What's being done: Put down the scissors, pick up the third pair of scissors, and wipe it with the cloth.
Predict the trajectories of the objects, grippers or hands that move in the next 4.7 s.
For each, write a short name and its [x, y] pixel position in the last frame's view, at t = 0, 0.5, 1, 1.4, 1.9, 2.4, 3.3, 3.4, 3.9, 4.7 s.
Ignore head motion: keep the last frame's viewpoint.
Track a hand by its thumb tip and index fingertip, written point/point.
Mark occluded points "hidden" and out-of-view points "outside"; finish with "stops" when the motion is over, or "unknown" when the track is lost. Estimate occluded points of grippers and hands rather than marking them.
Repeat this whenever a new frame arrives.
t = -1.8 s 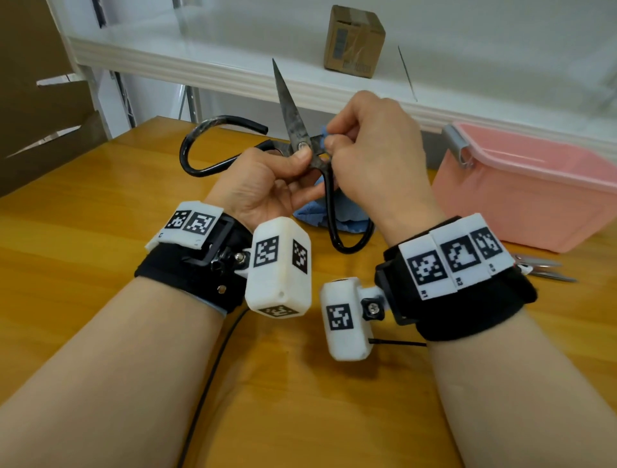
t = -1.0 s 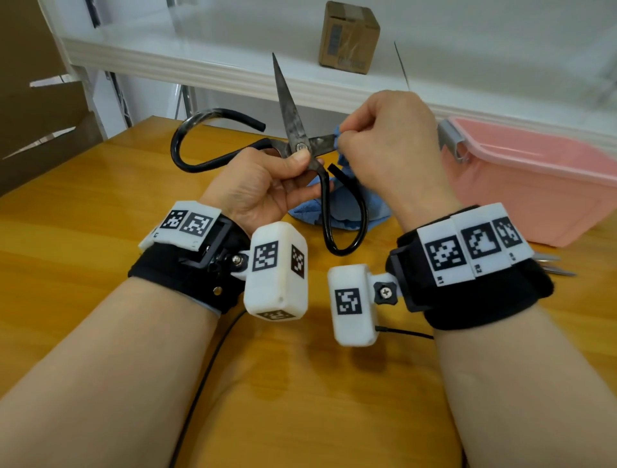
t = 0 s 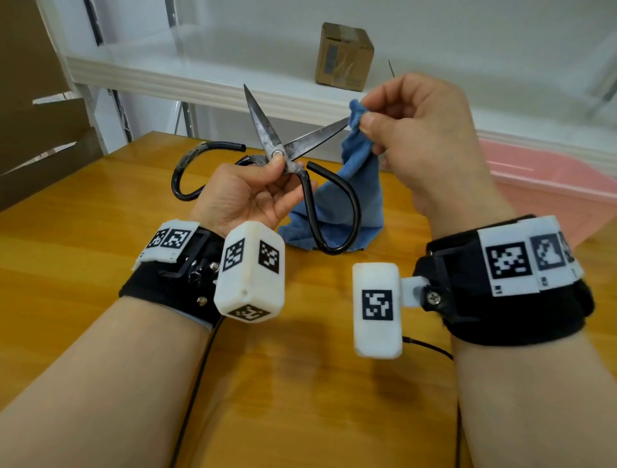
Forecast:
large black-handled scissors: [279, 156] [281, 159] [285, 159] [294, 167] [300, 170] [294, 169] [291, 167] [288, 165] stops
blue cloth: [347, 196] [341, 203] [329, 213] [324, 226] [328, 223] [327, 224] [329, 221] [329, 219] [329, 218] [323, 222]
left hand: [287, 162]/[294, 163] [289, 167]/[295, 166] [295, 166]/[308, 164] [308, 186]/[316, 175] [311, 190]/[318, 179] [306, 189]/[315, 177] [305, 178]/[307, 174] [306, 171]/[309, 170] [305, 171]/[307, 167] [305, 177]/[309, 171]
right hand: [366, 118]/[362, 105] [344, 130]/[336, 126] [319, 145]/[307, 130] [316, 154]/[301, 146] [330, 149]/[316, 144] [324, 157]/[310, 152] [333, 152]/[319, 148] [329, 151]/[315, 145] [335, 137]/[322, 127] [324, 150]/[312, 144]

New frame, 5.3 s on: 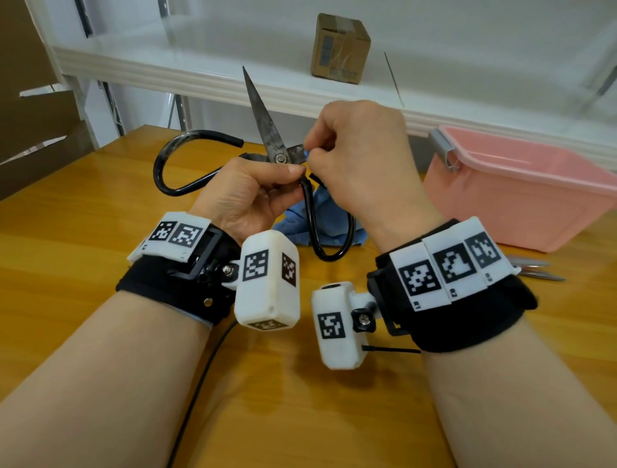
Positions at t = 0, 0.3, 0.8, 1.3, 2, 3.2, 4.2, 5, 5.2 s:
large black-handled scissors: [281, 159] [279, 157] [268, 149] [279, 156] [284, 159] [271, 153] [287, 158] [282, 160] [286, 162]
blue cloth: [323, 217] [332, 207] [342, 192] [325, 213] [329, 212] [347, 185] [333, 213] [328, 217] [336, 214]
left hand: [303, 172]/[306, 163] [300, 168]/[299, 161] [287, 157]/[286, 153] [301, 167]/[304, 160] [306, 171]/[307, 165] [291, 167]/[292, 160] [308, 170]/[305, 165] [303, 174]/[302, 168] [304, 177]/[305, 172]
right hand: [323, 143]/[310, 142] [334, 134]/[319, 130] [346, 120]/[341, 104] [327, 144]/[313, 130] [345, 135]/[337, 127] [372, 100]/[382, 78] [354, 134]/[351, 120] [343, 140]/[340, 126] [359, 134]/[360, 122]

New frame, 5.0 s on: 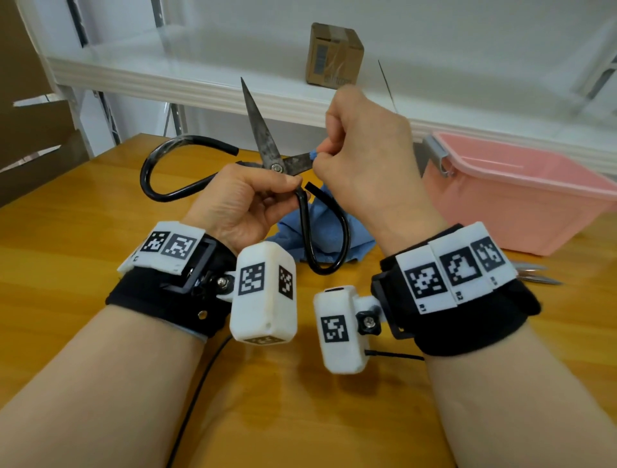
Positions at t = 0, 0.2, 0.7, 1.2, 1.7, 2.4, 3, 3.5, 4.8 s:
large black-handled scissors: [277, 168] [281, 170] [278, 168] [280, 170] [264, 162] [258, 161] [263, 162] [279, 168] [282, 171]
blue cloth: [324, 225] [332, 221] [328, 223] [338, 219] [348, 198] [334, 207] [327, 209] [332, 216] [337, 216]
left hand: [298, 182]/[297, 176] [300, 185]/[300, 179] [298, 184]/[298, 179] [299, 184]/[299, 179] [283, 174]/[280, 167] [277, 171]/[275, 166] [284, 173]/[280, 165] [301, 183]/[298, 175] [301, 188]/[301, 181]
right hand: [338, 147]/[334, 135] [354, 142]/[354, 130] [347, 146]/[343, 136] [362, 144]/[358, 135] [377, 118]/[384, 89] [338, 158]/[336, 125] [326, 140]/[329, 136] [354, 133]/[340, 132] [367, 147]/[350, 157]

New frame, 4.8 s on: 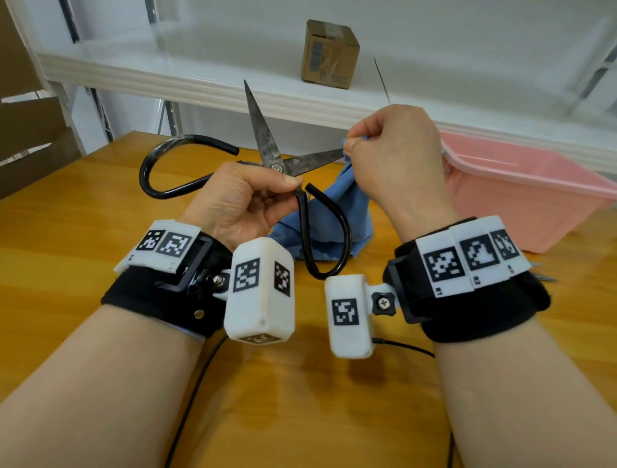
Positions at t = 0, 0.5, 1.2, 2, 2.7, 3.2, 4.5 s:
large black-handled scissors: [277, 168] [269, 161] [259, 161] [271, 169] [259, 165] [274, 168] [278, 172]
blue cloth: [333, 214] [324, 216] [337, 201] [331, 218] [341, 197] [318, 226] [325, 223]
left hand: [295, 186]/[296, 178] [288, 174]/[288, 169] [279, 173]/[273, 164] [288, 184]/[290, 178] [279, 177]/[282, 171] [295, 181]/[298, 176] [297, 188]/[298, 181]
right hand: [363, 145]/[346, 155] [346, 142]/[328, 150] [367, 125]/[363, 116] [352, 134]/[339, 133] [391, 104]/[377, 100] [321, 162]/[303, 136] [348, 154]/[345, 140]

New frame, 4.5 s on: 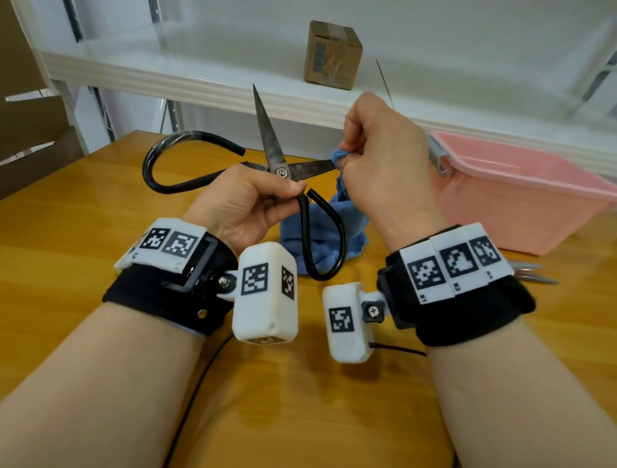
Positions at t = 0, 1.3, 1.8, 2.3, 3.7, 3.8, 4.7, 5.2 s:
large black-handled scissors: [281, 173] [279, 172] [278, 173] [268, 168] [280, 186] [281, 188] [296, 188] [295, 185]
blue cloth: [328, 224] [321, 235] [337, 227] [350, 214] [337, 218] [335, 224] [332, 235] [334, 228]
left hand: [300, 189]/[301, 181] [302, 187]/[303, 178] [296, 188]/[297, 182] [287, 182]/[285, 176] [292, 200]/[286, 190] [293, 201]/[289, 193] [305, 204]/[304, 189] [305, 198]/[308, 186]
right hand: [352, 155]/[349, 141] [319, 169]/[310, 158] [377, 163]/[364, 152] [403, 140]/[406, 126] [325, 152]/[314, 135] [318, 156]/[311, 140] [310, 169]/[297, 160] [306, 159]/[296, 150]

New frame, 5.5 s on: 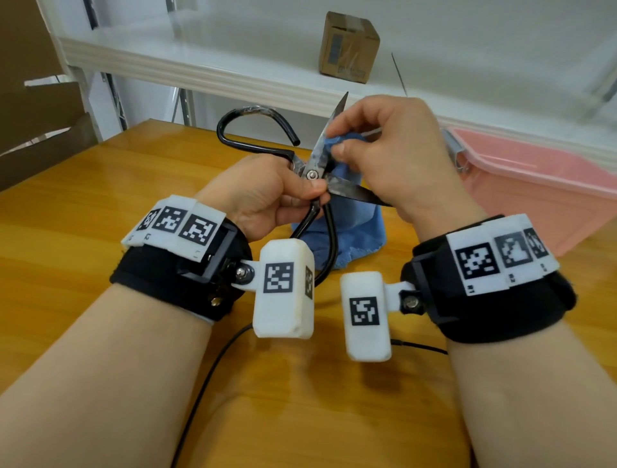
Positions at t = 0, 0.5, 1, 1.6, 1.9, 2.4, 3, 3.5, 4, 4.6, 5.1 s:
large black-handled scissors: [312, 175] [304, 176] [315, 182] [310, 187] [319, 187] [316, 190] [310, 174] [310, 177] [309, 176] [316, 183] [321, 188]
blue cloth: [349, 212] [341, 229] [339, 232] [343, 232] [345, 226] [345, 231] [350, 205] [344, 221] [339, 226] [343, 229] [348, 224]
left hand: [322, 186]/[325, 174] [321, 195]/[321, 180] [322, 202]/[326, 185] [322, 206]/[322, 189] [323, 204]/[322, 189] [321, 207]/[324, 188] [320, 187]/[322, 174] [320, 190]/[326, 183] [318, 189]/[324, 176] [324, 199]/[327, 184] [327, 207]/[331, 188]
right hand: [336, 145]/[328, 131] [311, 165]/[298, 163] [323, 156]/[314, 146] [321, 173]/[309, 171] [335, 160]/[322, 158] [326, 171]/[317, 177] [375, 114]/[378, 100] [343, 148]/[330, 144] [329, 165]/[326, 147] [336, 163]/[358, 144] [352, 147]/[374, 133]

